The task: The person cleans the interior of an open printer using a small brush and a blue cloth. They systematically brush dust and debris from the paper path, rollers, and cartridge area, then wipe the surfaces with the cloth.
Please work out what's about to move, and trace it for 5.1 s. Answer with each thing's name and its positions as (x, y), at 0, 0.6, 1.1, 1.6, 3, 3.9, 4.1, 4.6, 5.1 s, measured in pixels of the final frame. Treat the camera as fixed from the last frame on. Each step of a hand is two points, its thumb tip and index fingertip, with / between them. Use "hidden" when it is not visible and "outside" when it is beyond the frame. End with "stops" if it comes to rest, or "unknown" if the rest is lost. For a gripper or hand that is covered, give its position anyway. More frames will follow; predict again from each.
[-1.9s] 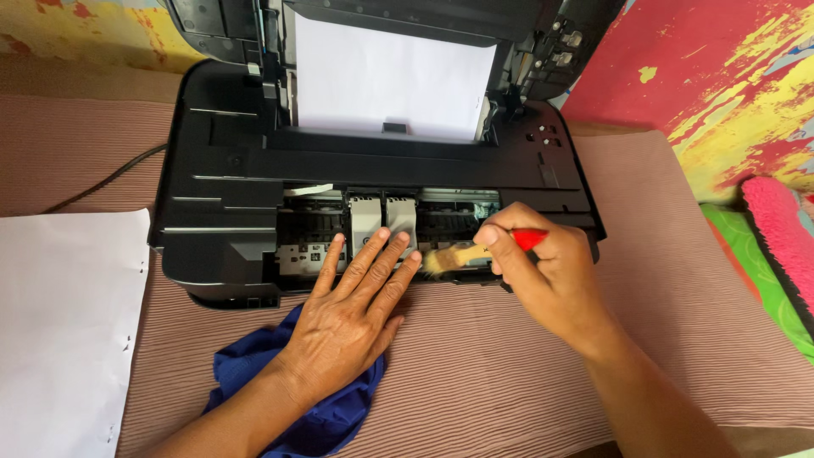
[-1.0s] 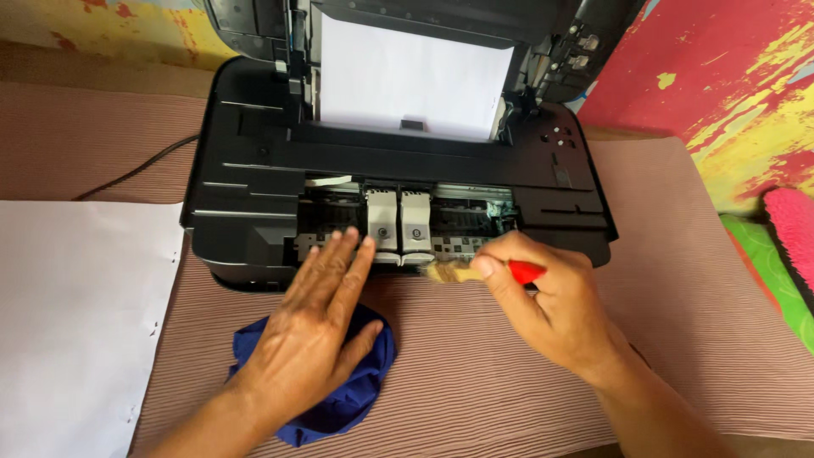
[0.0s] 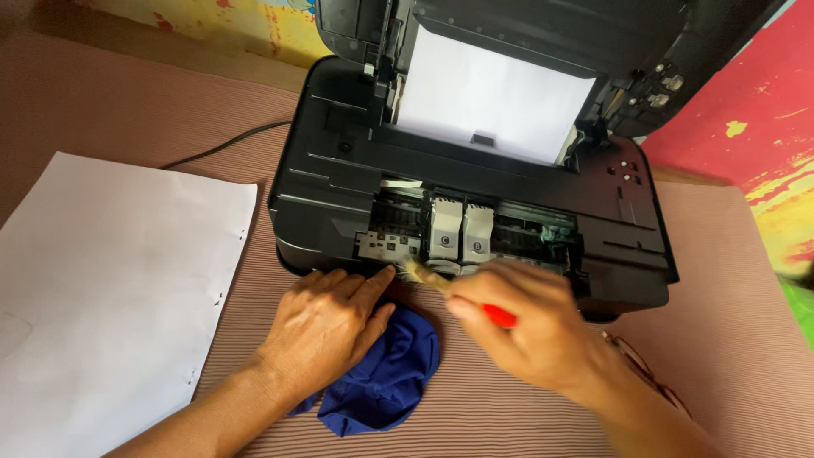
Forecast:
small wooden brush with red tip: (455, 293) (425, 251) (418, 224) (435, 253) (586, 345) (584, 343) (527, 373) (518, 367) (524, 379)
blue cloth: (375, 369) (375, 369) (375, 369) (375, 369) (396, 375) (410, 415) (418, 431) (518, 296) (551, 278)
left hand: (389, 313)/(382, 272) (380, 304)/(367, 276) (377, 304)/(366, 275) (378, 302)/(366, 276) (402, 425)/(418, 341) (445, 433)/(450, 405) (460, 444)/(459, 422) (545, 262)/(549, 245) (570, 237)/(571, 211)
right hand: (456, 306)/(461, 298) (426, 253)/(428, 253) (411, 220)/(409, 219) (439, 240)/(430, 242) (620, 358)/(615, 357) (616, 378)/(618, 368) (554, 408)/(554, 394) outside/(531, 396) (552, 342)/(522, 316)

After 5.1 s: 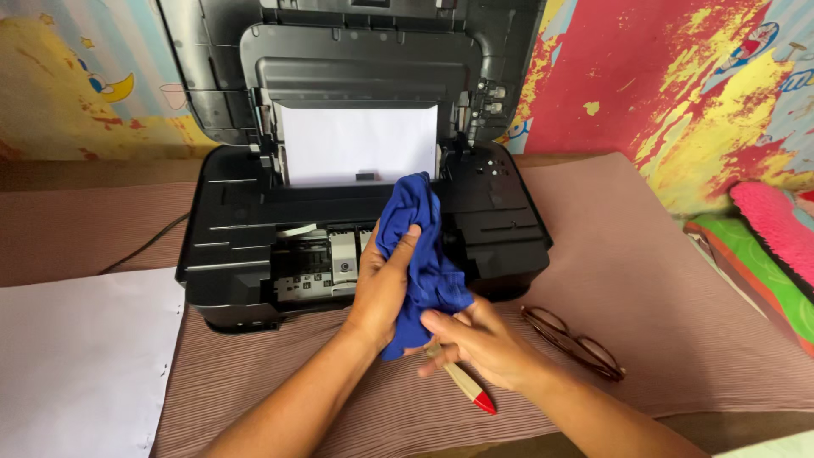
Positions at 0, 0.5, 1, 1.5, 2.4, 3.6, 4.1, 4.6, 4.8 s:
blue cloth: (417, 265) (459, 250) (456, 233) (438, 236) (442, 240) (337, 185) (333, 185) (382, 178) (285, 184)
left hand: (415, 228)/(417, 207) (452, 297)/(461, 240) (456, 265)/(434, 213) (447, 269)/(437, 228) (416, 243)/(429, 225) (243, 204)/(234, 180) stops
right hand: (432, 317)/(413, 304) (469, 244)/(449, 236) (480, 242)/(465, 225) (464, 222)/(483, 173) (454, 251)/(449, 233) (353, 214)/(340, 183) (352, 219)/(331, 184) (391, 204)/(380, 175) (313, 214)/(283, 184)

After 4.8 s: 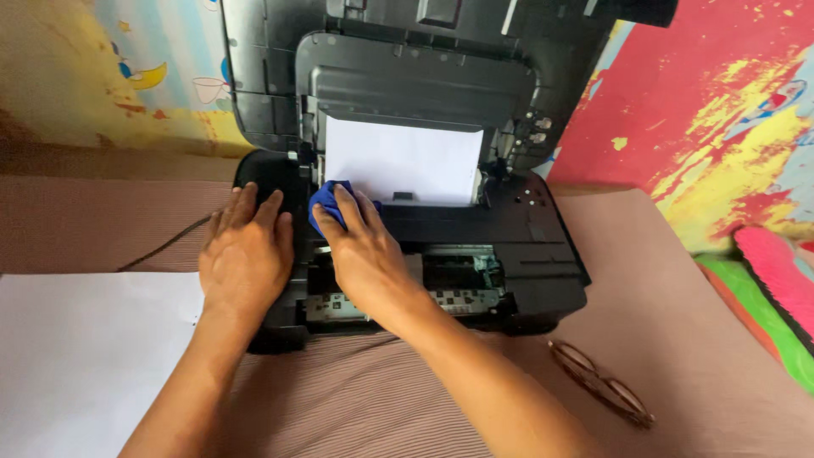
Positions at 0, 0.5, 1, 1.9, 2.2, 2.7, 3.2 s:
blue cloth: (332, 206) (443, 213) (502, 214) (528, 190) (529, 186) (537, 206) (547, 245)
left hand: (285, 217)/(275, 192) (348, 235)/(341, 206) (413, 258)/(398, 223) (443, 273)/(436, 229) stops
right hand: (354, 238)/(326, 204) (448, 243)/(435, 209) (503, 240)/(495, 207) (532, 205)/(525, 186) (532, 198)/(524, 179) (531, 222)/(522, 202) (538, 252)/(539, 236)

